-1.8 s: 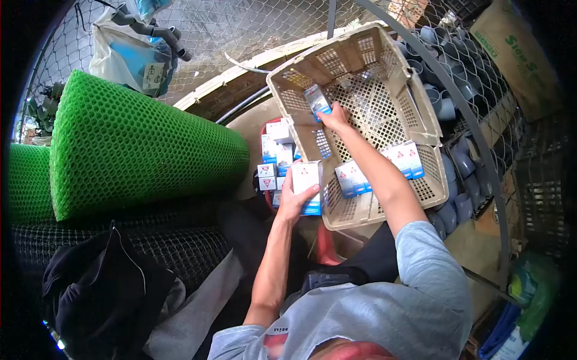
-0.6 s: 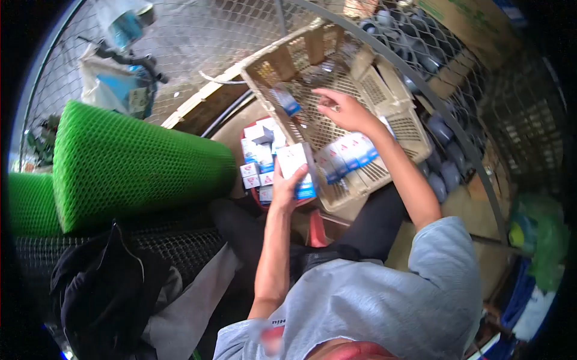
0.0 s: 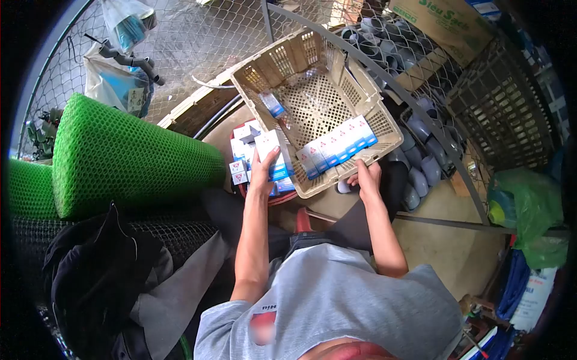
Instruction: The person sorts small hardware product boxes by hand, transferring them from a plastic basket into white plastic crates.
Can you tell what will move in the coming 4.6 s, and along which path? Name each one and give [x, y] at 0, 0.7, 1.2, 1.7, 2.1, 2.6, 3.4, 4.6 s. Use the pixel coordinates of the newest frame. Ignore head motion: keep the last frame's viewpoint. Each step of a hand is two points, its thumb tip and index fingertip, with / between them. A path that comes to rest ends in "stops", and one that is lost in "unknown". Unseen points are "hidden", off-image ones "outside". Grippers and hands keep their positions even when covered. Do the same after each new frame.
beige plastic crate: [316, 112] [329, 125] [326, 126] [321, 121] [326, 120] [333, 111] [335, 118] [313, 129]
small white and blue box: [272, 155] [296, 105] [287, 108] [276, 103] [283, 101] stops
small white and blue box: hidden hidden hidden hidden [261, 146] [261, 146] [259, 136] [285, 110]
left hand: [276, 149]/[271, 140] [299, 105]/[280, 84] [302, 124]/[307, 112] [300, 111]/[300, 98] [298, 160]/[280, 144] [285, 149]/[278, 139] [264, 148]/[254, 132] [303, 114]/[300, 104]
right hand: [357, 158]/[356, 159] [374, 174]/[371, 172] [371, 172]/[371, 168] [371, 165]/[369, 163] [379, 164]/[377, 166] [380, 162]/[380, 161] [379, 162]/[378, 159] [363, 170]/[366, 161]

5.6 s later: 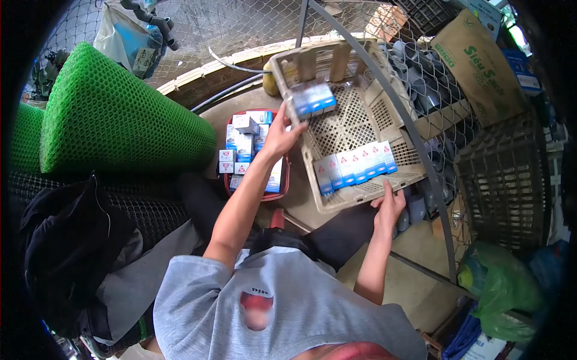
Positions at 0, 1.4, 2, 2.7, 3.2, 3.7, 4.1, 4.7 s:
beige plastic crate: [347, 124] [360, 121] [360, 119] [357, 115] stops
small white and blue box: hidden [280, 122] [365, 112] [353, 87] stops
small white and blue box: [245, 124] [245, 124] [245, 124] [245, 124] [245, 121] [252, 116] [354, 104] [375, 91]
left hand: [305, 127]/[287, 98] [287, 130]/[278, 118] [340, 162]/[324, 116] [336, 166]/[320, 124] [259, 123]/[231, 115] [246, 113]/[232, 103] [290, 135]/[282, 110] [308, 170]/[308, 152]
right hand: [386, 181]/[390, 176] [398, 184]/[400, 188] [362, 118]/[374, 106] [351, 87]/[359, 81] [341, 104]/[345, 93] [316, 131]/[330, 100] [351, 118]/[364, 108] [368, 96]/[385, 101]

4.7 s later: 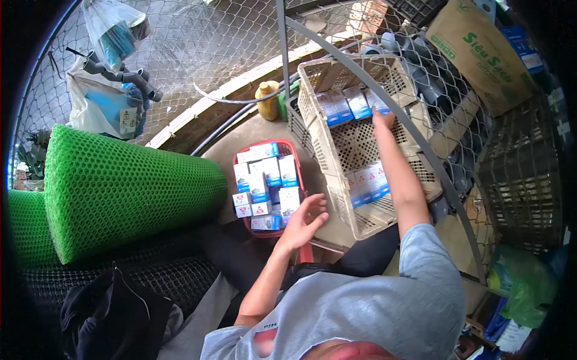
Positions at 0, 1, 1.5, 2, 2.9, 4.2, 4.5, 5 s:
small white and blue box: [377, 101] [366, 101] [366, 101] [369, 101] [358, 100] stops
small white and blue box: [261, 209] [261, 209] [261, 209] [261, 209] [260, 205] [337, 160] [374, 126] [378, 104]
left hand: [326, 217]/[322, 196] [325, 224]/[325, 207] [327, 227]/[327, 211] [320, 227]/[319, 212] [274, 201]/[264, 194] [308, 182]/[288, 154] [296, 191]/[291, 177] [291, 212]/[288, 202]
right hand: [372, 109]/[390, 109] [350, 112]/[359, 118] [352, 118]/[359, 111] [368, 111]/[383, 112] [363, 110]/[373, 105] [350, 179]/[356, 148] [374, 138]/[386, 128] [376, 108]/[387, 114]

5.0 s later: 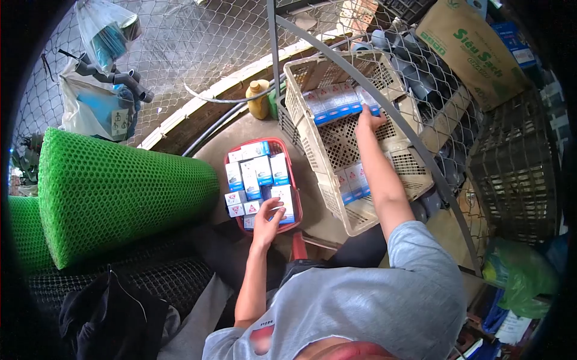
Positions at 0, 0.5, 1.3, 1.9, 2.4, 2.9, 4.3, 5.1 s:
small white and blue box: [368, 101] [362, 94] [354, 95] stops
left hand: [283, 209]/[280, 200] [286, 214]/[285, 205] [291, 208]/[290, 200] [285, 210]/[285, 203] [281, 223]/[279, 215] [260, 222]/[258, 216] [277, 230]/[277, 228] [274, 225]/[259, 195]
right hand: [366, 105]/[378, 110] [370, 105]/[363, 104] [353, 95]/[353, 104] [356, 103]/[360, 95] [336, 99]/[340, 87] [331, 131]/[328, 118] [381, 227]/[374, 230] [287, 257]/[269, 224]

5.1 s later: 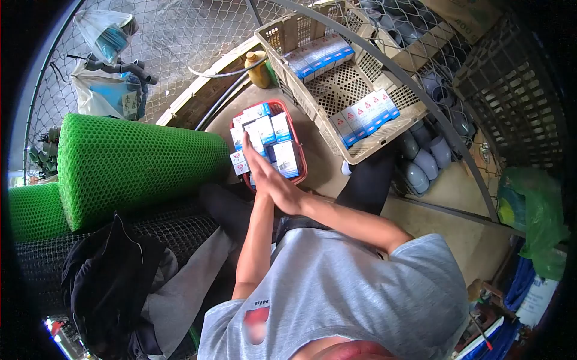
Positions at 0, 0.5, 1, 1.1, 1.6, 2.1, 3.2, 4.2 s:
small white and blue box: [256, 163] [256, 163] [256, 163] [256, 163] [256, 163] [257, 162] [282, 169] [351, 117]
left hand: [254, 153]/[245, 132] [243, 159]/[250, 137] [241, 163]/[260, 147] [242, 167]/[252, 156] [193, 187]/[194, 183] [256, 167]/[256, 156] [262, 194]/[250, 165] [256, 177]/[248, 170]
right hand: [259, 174]/[247, 150] [275, 155]/[268, 151] [273, 165]/[265, 145] [288, 159]/[284, 150] [367, 174]/[365, 181] [363, 187]/[362, 194] [297, 185]/[281, 151] [340, 133]/[333, 111]

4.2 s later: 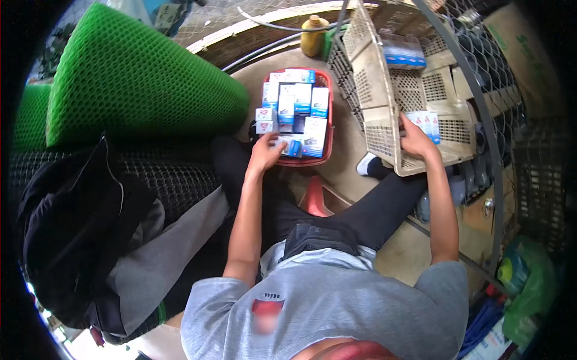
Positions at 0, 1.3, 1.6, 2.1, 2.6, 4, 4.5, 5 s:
small white and blue box: [412, 126] [418, 139] [418, 139] hidden hidden hidden hidden hidden
small white and blue box: [264, 114] [312, 131] [354, 146] [429, 110] [416, 128] [418, 129] [411, 126] [415, 130]
left hand: [285, 144]/[276, 133] [297, 140]/[280, 105] [340, 155]/[326, 110] [268, 152]/[262, 140] [276, 151]/[274, 142] [289, 119]/[278, 116] [295, 120]/[277, 112] [290, 119]/[275, 118]
right hand: [394, 136]/[393, 111] [353, 174]/[361, 120] [363, 175]/[358, 123] [428, 120]/[453, 91] [402, 138]/[418, 107] [412, 124]/[416, 120] [413, 127]/[411, 124] [428, 122]/[432, 105]

